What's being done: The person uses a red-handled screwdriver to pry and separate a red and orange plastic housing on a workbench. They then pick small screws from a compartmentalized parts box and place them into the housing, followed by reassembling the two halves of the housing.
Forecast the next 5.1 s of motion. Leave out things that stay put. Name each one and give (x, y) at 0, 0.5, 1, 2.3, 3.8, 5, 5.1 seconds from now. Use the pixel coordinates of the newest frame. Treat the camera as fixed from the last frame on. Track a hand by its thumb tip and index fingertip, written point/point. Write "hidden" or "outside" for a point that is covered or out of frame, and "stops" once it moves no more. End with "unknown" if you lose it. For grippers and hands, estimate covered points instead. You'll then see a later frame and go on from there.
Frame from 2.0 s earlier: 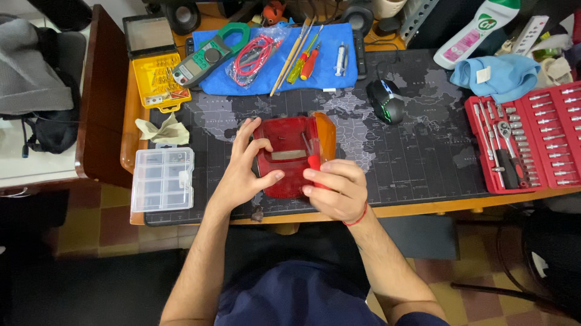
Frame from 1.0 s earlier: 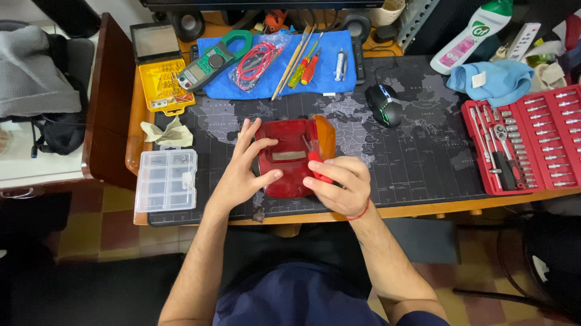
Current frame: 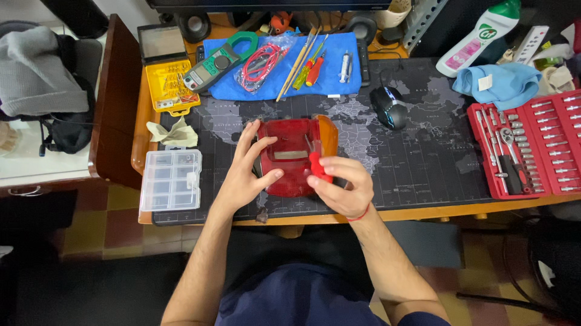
red-handled screwdriver: (314, 158) (316, 157) (322, 158) (319, 156) (360, 137) (325, 140) (325, 140)
red and orange tail light housing: (295, 156) (295, 156) (294, 155) (293, 155) (298, 154) (270, 154) (270, 154)
clear plastic compartment box: (172, 180) (172, 180) (172, 180) (172, 180) (172, 180) (210, 159) (212, 160)
left hand: (285, 170)/(277, 137) (285, 171)/(277, 137) (285, 172)/(277, 137) (286, 173)/(276, 138) (275, 165)/(263, 132) (237, 183)/(203, 153) (236, 185)/(207, 156)
right hand: (314, 180)/(311, 181) (319, 179)/(309, 183) (329, 174)/(327, 177) (328, 171)/(325, 174) (355, 156)/(364, 170) (255, 214)/(248, 202) (246, 211)/(239, 194)

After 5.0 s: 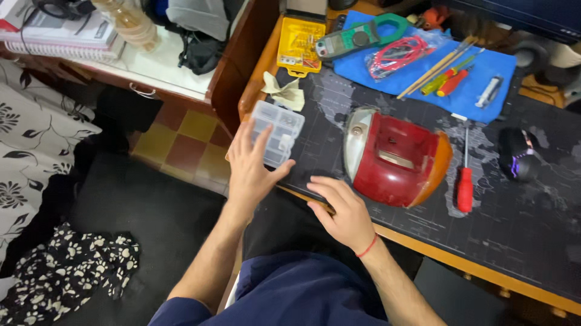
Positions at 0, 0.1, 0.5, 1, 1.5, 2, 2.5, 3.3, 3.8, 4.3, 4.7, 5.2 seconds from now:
clear plastic compartment box: (274, 134) (275, 136) (255, 140) (245, 144) (244, 145) (250, 149) stops
left hand: (293, 164)/(269, 127) (292, 166)/(273, 131) (279, 158)/(265, 140) (267, 149)/(258, 147) (269, 152)/(256, 149) (236, 129)/(225, 117) (180, 129)/(180, 127) (222, 145)/(220, 136) (292, 166)/(294, 162) (351, 125)/(346, 126) (351, 109)/(347, 118) (348, 128)/(348, 134)
right hand: (311, 200)/(307, 186) (301, 194)/(299, 176) (278, 186)/(279, 168) (276, 181)/(277, 169) (273, 184)/(274, 168) (271, 183)/(270, 158) (269, 180)/(274, 153) (270, 182)/(271, 156) (359, 181)/(351, 174) (387, 173)/(385, 160) (392, 170)/(387, 159) (392, 169)/(386, 159)

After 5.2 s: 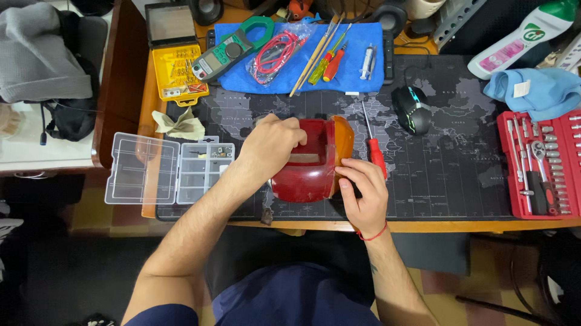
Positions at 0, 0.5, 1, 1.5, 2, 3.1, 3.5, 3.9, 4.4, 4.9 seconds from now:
small dark screw: hidden hidden hidden hidden hidden hidden (286, 159) (243, 178) (216, 189) (221, 198)
left hand: (298, 139)/(300, 144) (303, 136)/(304, 141) (303, 137)/(305, 142) (300, 135)/(303, 141) (304, 134)/(300, 137) (312, 139)/(307, 138) (282, 160)/(284, 156) (248, 183)/(250, 178) (221, 190)/(223, 182) (195, 186)/(193, 178)
right hand: (342, 177)/(336, 168) (343, 176)/(335, 167) (343, 176)/(335, 168) (343, 177)/(335, 169) (343, 176)/(335, 167) (341, 177)/(334, 169) (305, 171)/(302, 163) (243, 182)/(235, 177) (213, 191)/(208, 191) (223, 196)/(219, 196)

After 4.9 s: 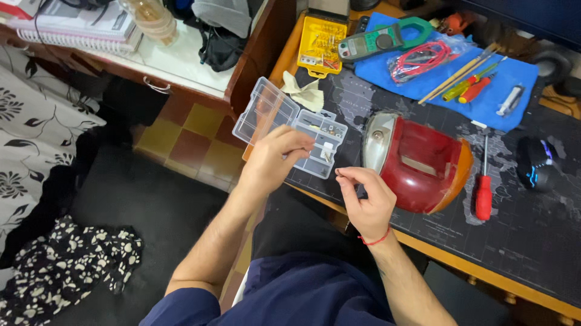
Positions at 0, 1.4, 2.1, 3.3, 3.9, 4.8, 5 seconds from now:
red and orange tail light housing: (417, 164) (417, 164) (417, 164) (430, 164) (428, 157) (422, 162) (419, 162)
left hand: (311, 153)/(314, 145) (286, 167)/(286, 161) (301, 164)/(297, 169) (413, 201)/(410, 147) (414, 195)/(435, 147) (412, 223)/(432, 164) (413, 221)/(444, 171)
right hand: (341, 173)/(339, 171) (321, 164)/(315, 156) (328, 177)/(326, 175) (466, 195)/(491, 178) (440, 199)/(488, 166) (441, 212)/(437, 210) (440, 210)/(438, 211)

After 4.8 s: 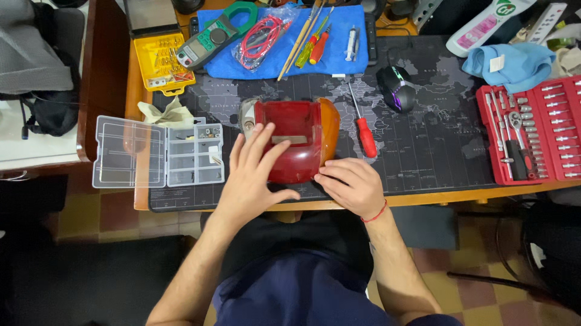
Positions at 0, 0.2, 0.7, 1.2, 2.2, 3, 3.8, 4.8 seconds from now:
strip of clear adhesive tape: (318, 145) (318, 145) (317, 170) (320, 162) (321, 148) (325, 136) (341, 98) (323, 133)
left hand: (303, 199)/(289, 141) (309, 194)/(304, 142) (304, 184)/(304, 142) (303, 186)/(304, 142) (320, 173)/(299, 138) (319, 173)/(299, 140) (319, 177)/(299, 143) (308, 151)/(324, 139)
right hand: (319, 177)/(316, 178) (317, 176)/(317, 178) (319, 171)/(319, 175) (326, 158)/(329, 159) (320, 160)/(319, 161) (327, 128)/(328, 129) (368, 82)/(362, 86) (317, 139)/(321, 135)

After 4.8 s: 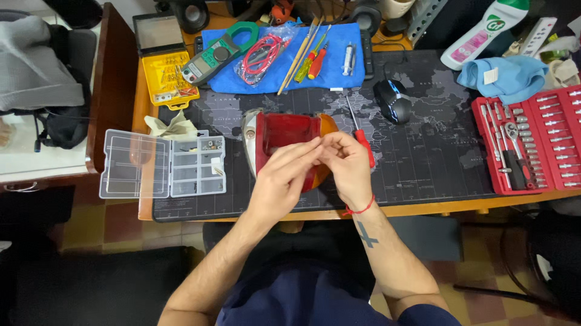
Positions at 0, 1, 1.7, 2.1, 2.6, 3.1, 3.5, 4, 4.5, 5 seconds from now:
strip of clear adhesive tape: (322, 143) (312, 152) (297, 165) (292, 177) (276, 157) (257, 158) (211, 121) (189, 107) (198, 111) (208, 116)
left hand: (308, 160)/(323, 148) (304, 164)/(314, 156) (297, 170)/(297, 162) (300, 180)/(294, 173) (271, 156)/(279, 151) (253, 154)/(248, 165) (205, 139)/(216, 122) (189, 118)/(191, 107) (198, 125)/(201, 114) (296, 154)/(300, 146)
right hand: (317, 149)/(321, 145) (307, 155)/(309, 151) (301, 167)/(295, 166) (293, 176)/(293, 179) (287, 168)/(274, 156) (315, 163)/(303, 163) (314, 177)/(308, 171) (317, 169)/(311, 163) (321, 164)/(315, 159) (330, 154)/(328, 146)

